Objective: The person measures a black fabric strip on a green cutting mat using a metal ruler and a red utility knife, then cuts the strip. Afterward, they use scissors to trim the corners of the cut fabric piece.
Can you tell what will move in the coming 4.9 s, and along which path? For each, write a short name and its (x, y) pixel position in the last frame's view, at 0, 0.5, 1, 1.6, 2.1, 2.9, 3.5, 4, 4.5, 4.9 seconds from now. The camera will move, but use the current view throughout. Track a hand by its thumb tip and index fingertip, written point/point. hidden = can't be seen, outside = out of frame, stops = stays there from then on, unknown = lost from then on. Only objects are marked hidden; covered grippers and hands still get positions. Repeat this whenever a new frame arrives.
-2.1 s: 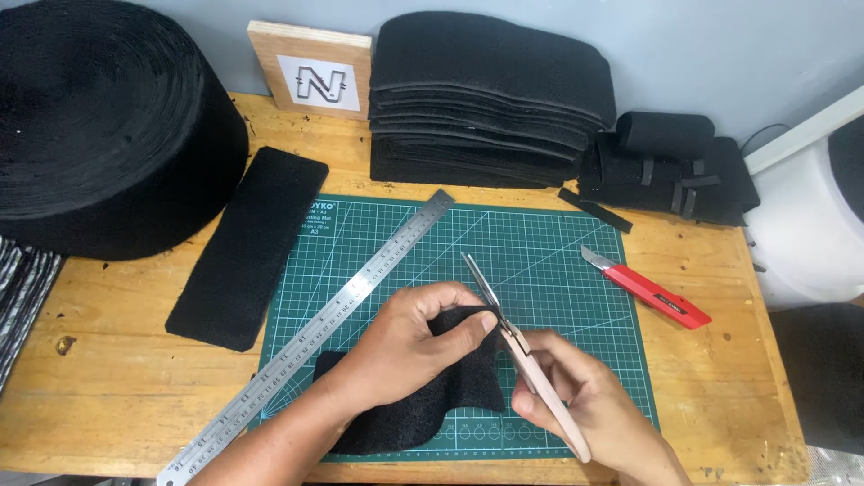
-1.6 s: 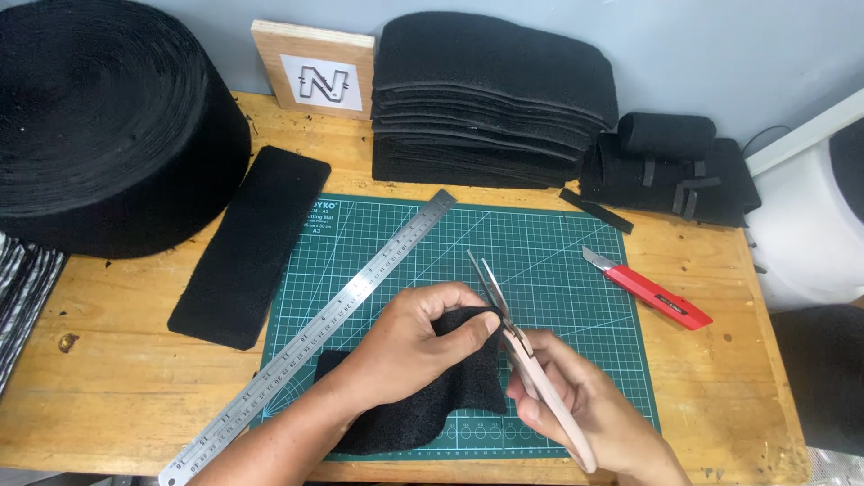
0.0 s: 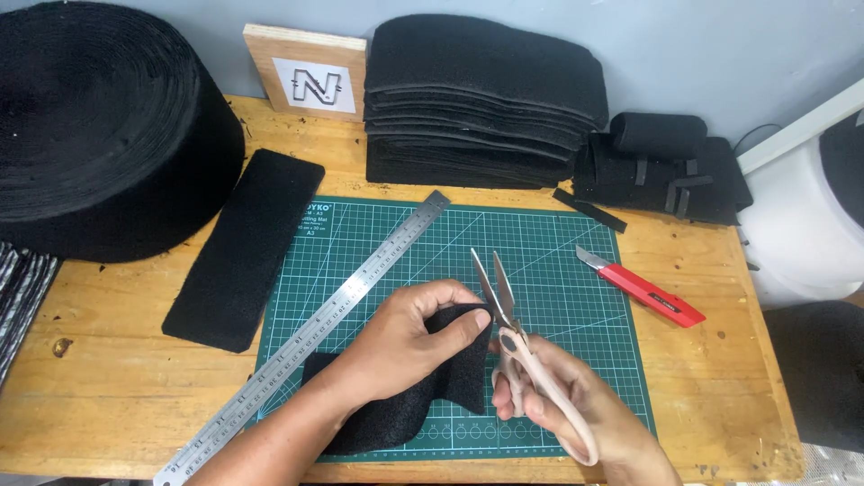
right hand: (524, 402)/(495, 356) (520, 405)/(494, 350) (520, 405)/(492, 360) (516, 411)/(495, 353) (510, 410)/(492, 354) (508, 410)/(493, 357) (509, 412)/(494, 355) (505, 407)/(495, 355) (544, 401)/(491, 349) (516, 391)/(509, 328)

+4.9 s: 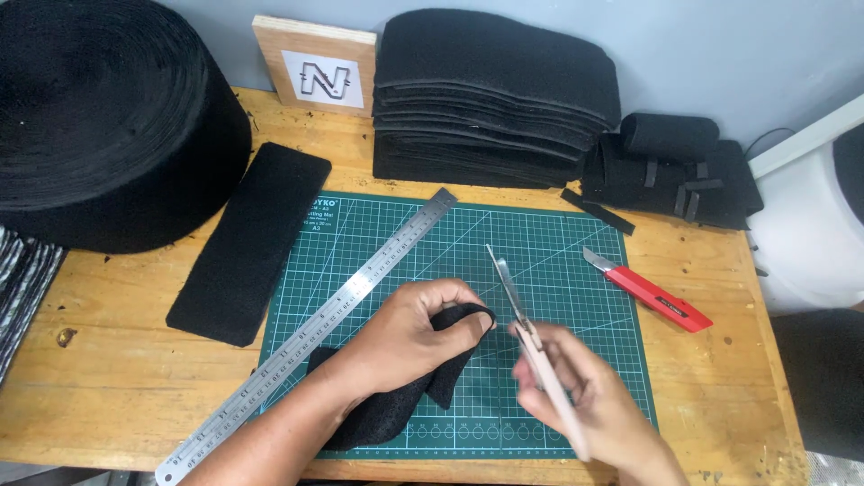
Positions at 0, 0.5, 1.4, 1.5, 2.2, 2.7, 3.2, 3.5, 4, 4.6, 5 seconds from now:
pink-handled scissors: (535, 350) (540, 321) (539, 317) (539, 317) (557, 313) (578, 286) (583, 293) (586, 295) (534, 328) (523, 349) (522, 347)
black fabric piece: (393, 383) (395, 382) (394, 380) (394, 380) (418, 376) (427, 376) (427, 380) (428, 378) (413, 380) stops
left hand: (489, 317)/(486, 330) (487, 317)/(500, 315) (488, 314)/(494, 319) (487, 313)/(493, 319) (485, 301)/(490, 303) (481, 297)/(491, 264) (478, 297)/(468, 285) (481, 296)/(480, 281) (481, 298)/(491, 296) (484, 309)/(487, 312) (485, 311)/(486, 316)
right hand: (521, 393)/(514, 329) (515, 351)/(555, 292) (526, 340)/(567, 294) (526, 339)/(568, 294) (531, 356)/(538, 298) (528, 330)/(548, 280) (530, 335)/(556, 289) (533, 335)/(560, 288) (510, 375)/(513, 320) (517, 400)/(501, 351) (516, 401)/(500, 345)

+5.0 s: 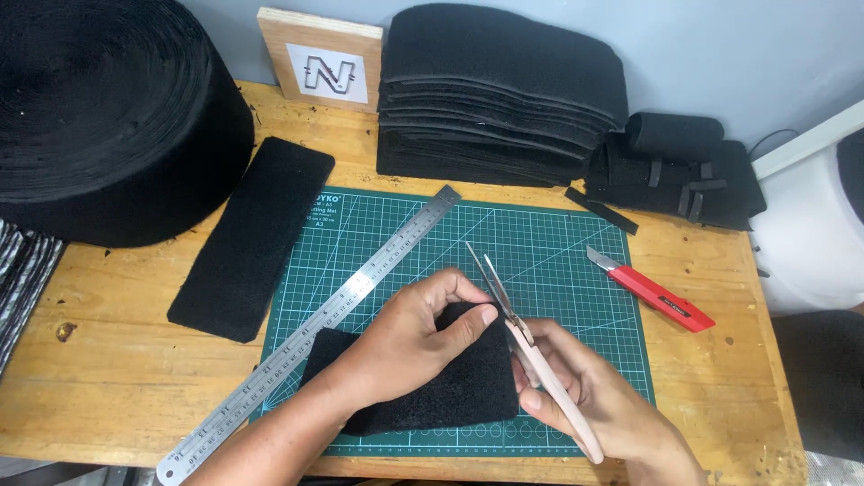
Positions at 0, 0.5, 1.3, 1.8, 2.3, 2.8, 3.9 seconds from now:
pink-handled scissors: (527, 347) (526, 350) (525, 350) (525, 351) (546, 314) (561, 269) (633, 250)
black fabric piece: (416, 381) (413, 381) (412, 381) (411, 381) (418, 372) (424, 362) (473, 334)
left hand: (491, 311)/(492, 315) (491, 313)/(492, 319) (490, 313)/(489, 318) (491, 315)/(490, 319) (485, 299)/(486, 304) (482, 293)/(484, 254) (482, 284)/(475, 274)
right hand: (520, 401)/(503, 344) (522, 403)/(504, 341) (518, 397)/(504, 341) (517, 400)/(503, 342) (532, 364)/(524, 314) (521, 318)/(536, 264) (572, 282)/(610, 245)

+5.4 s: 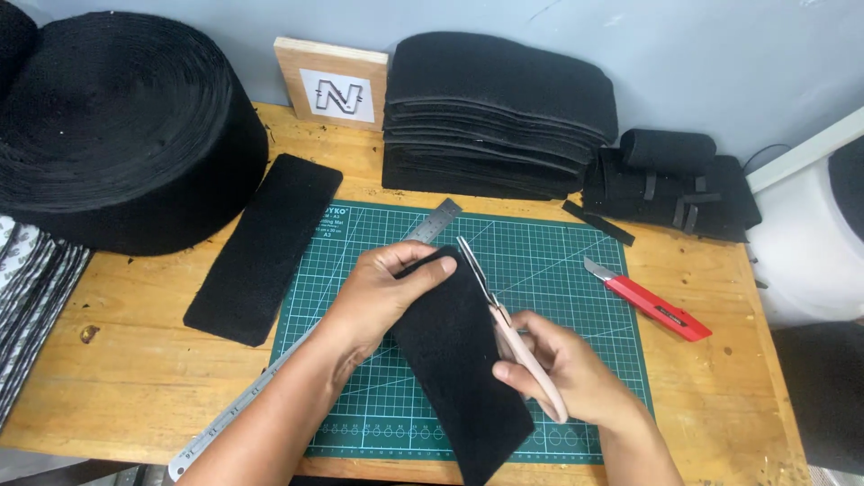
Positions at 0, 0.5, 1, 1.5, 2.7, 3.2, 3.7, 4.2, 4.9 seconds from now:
pink-handled scissors: (506, 328) (525, 308) (511, 319) (506, 331) (502, 334) (502, 335) (501, 334) (502, 333) (533, 303)
black fabric piece: (459, 364) (479, 377) (478, 388) (473, 388) (465, 390) stops
left hand: (453, 267)/(451, 271) (470, 285)/(475, 284) (480, 303)/(479, 306) stops
right hand: (497, 372)/(496, 342) (512, 348)/(505, 303) (504, 365)/(492, 323) (501, 378)/(485, 325) (495, 377)/(481, 327) (493, 377)/(482, 327) (492, 377)/(482, 328) (493, 374)/(482, 330) (503, 355)/(505, 301)

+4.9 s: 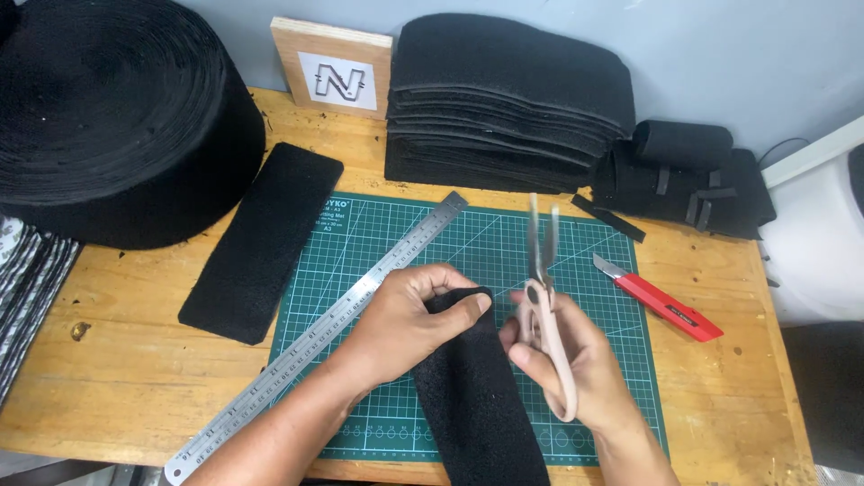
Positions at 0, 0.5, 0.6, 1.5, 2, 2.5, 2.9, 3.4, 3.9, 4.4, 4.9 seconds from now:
pink-handled scissors: (543, 304) (581, 283) (586, 281) (532, 290) (522, 320) (515, 327) (508, 330) stops
black fabric piece: (474, 394) (507, 377) (509, 373) (458, 383) (437, 382) (428, 388) (422, 386) (418, 384) stops
left hand: (486, 300)/(482, 306) (490, 296)/(484, 277) (489, 291)/(476, 280) (480, 281)/(471, 278) (482, 280)/(477, 298) (484, 292)/(477, 314) (482, 296)/(476, 315) stops
right hand: (512, 358)/(513, 301) (529, 318)/(554, 281) (533, 315)/(557, 278) (500, 333)/(514, 285) (509, 367)/(500, 309) (504, 376)/(495, 324) (499, 380)/(489, 328) (498, 382)/(488, 326) (496, 379)/(486, 329) stops

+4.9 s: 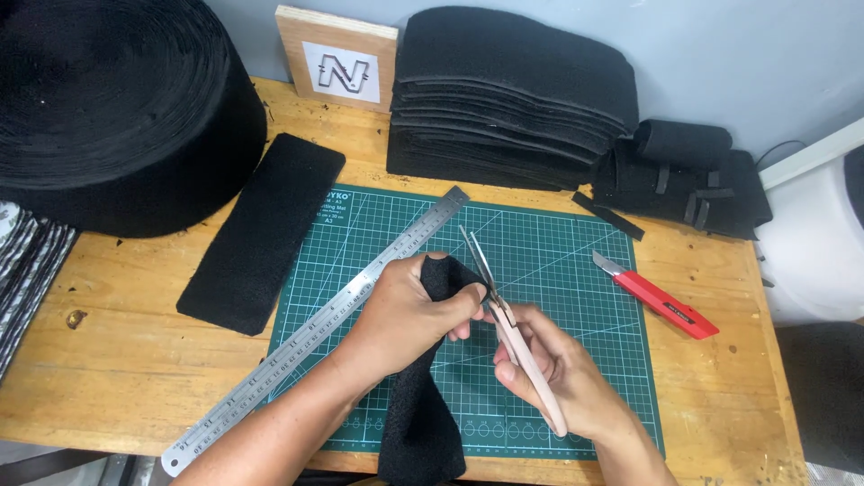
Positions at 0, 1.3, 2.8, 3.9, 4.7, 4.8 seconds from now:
pink-handled scissors: (508, 327) (563, 281) (559, 284) (516, 314) (511, 321) (512, 322)
black fabric piece: (417, 375) (455, 378) (437, 384) (440, 366) (434, 371) (434, 373)
left hand: (482, 289)/(475, 307) (489, 287)/(490, 296) (492, 298)/(488, 304) (484, 284)/(488, 294) (485, 289)/(481, 308) (485, 290)/(481, 308)
right hand: (496, 368)/(487, 326) (523, 328)/(534, 274) (518, 322)/(537, 281) (496, 362)/(495, 319) (497, 371)/(492, 324) (498, 371)/(491, 323)

